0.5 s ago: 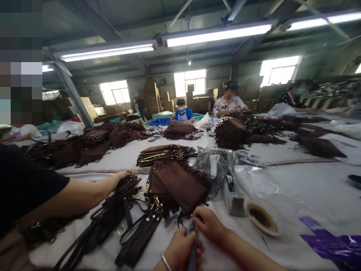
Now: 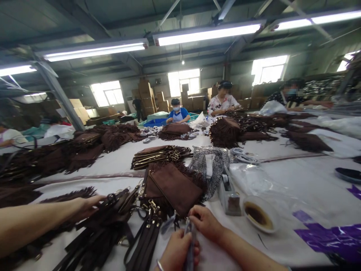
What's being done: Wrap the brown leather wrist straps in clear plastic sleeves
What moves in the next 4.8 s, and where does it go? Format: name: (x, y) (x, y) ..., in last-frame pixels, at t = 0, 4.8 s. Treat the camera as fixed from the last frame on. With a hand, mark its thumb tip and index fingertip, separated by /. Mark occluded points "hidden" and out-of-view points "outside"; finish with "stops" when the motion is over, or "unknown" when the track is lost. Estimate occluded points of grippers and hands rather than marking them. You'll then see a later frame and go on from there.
brown wrist strap in clear plastic sleeve: (191, 241) (190, 251)
left hand: (194, 231)/(194, 233) (195, 262)/outside
right hand: (192, 217)/(192, 220) (186, 240)/(189, 241)

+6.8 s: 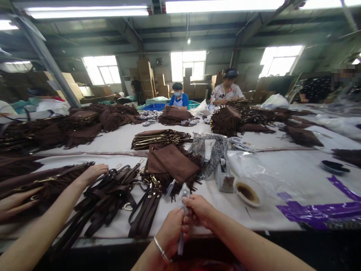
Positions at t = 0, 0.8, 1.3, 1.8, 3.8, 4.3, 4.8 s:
brown fringed pouch: (177, 163) (180, 170) (178, 169) stops
left hand: (190, 207)/(190, 213) (177, 235)/(182, 246) unknown
right hand: (182, 201)/(186, 206) (191, 185)/(192, 189) (181, 203)/(183, 203) (184, 199)/(182, 196) (227, 179)/(224, 177) (230, 172)/(231, 174) (229, 183)/(228, 189)

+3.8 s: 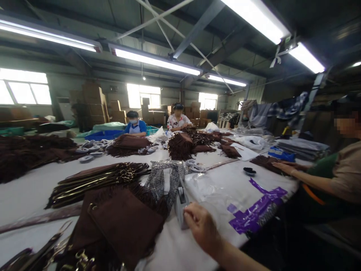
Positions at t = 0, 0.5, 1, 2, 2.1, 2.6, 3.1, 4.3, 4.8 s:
right hand: (185, 217)/(182, 217) (188, 206)/(188, 209) (189, 221)/(189, 228) outside outside outside outside outside outside

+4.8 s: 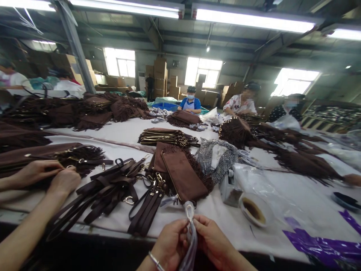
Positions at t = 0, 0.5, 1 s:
brown wrist strap in clear plastic sleeve: (191, 232) (187, 232) (190, 222)
right hand: (192, 221)/(190, 225) (187, 225)/(189, 231) (189, 223)/(193, 232)

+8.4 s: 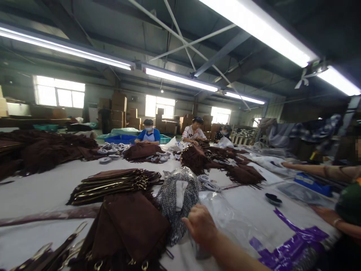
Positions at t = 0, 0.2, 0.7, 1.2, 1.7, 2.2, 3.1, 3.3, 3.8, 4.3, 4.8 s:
clear plastic sleeve: (180, 193) (180, 187) (179, 212) outside outside outside outside outside outside outside outside
right hand: (184, 221)/(189, 226) (174, 209)/(173, 208) unknown

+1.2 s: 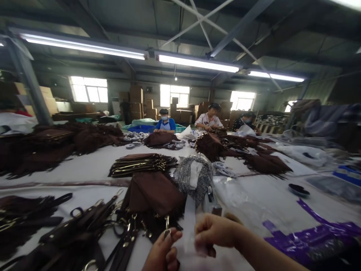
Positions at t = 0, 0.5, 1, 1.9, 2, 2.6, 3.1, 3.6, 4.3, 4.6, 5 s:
brown leather wrist strap: (167, 235) (164, 248) (168, 265) (170, 255) (171, 253) (171, 253) (170, 253) (170, 254) (180, 253) (176, 255) (176, 253)
clear plastic sleeve: (190, 224) (182, 257) outside outside outside outside outside outside outside outside outside
left hand: (172, 232)/(173, 232) (177, 243)/(173, 242) outside (177, 264)/(178, 257) (177, 259)/(178, 253) (177, 260)/(178, 256) (177, 257)/(177, 252) (178, 260)/(178, 254) (177, 251)/(174, 264) outside outside
right hand: (196, 242)/(198, 251) (178, 223)/(179, 238) (190, 246)/(198, 257) outside outside outside outside outside (185, 267)/(181, 270) (181, 266)/outside (181, 259)/(180, 270)

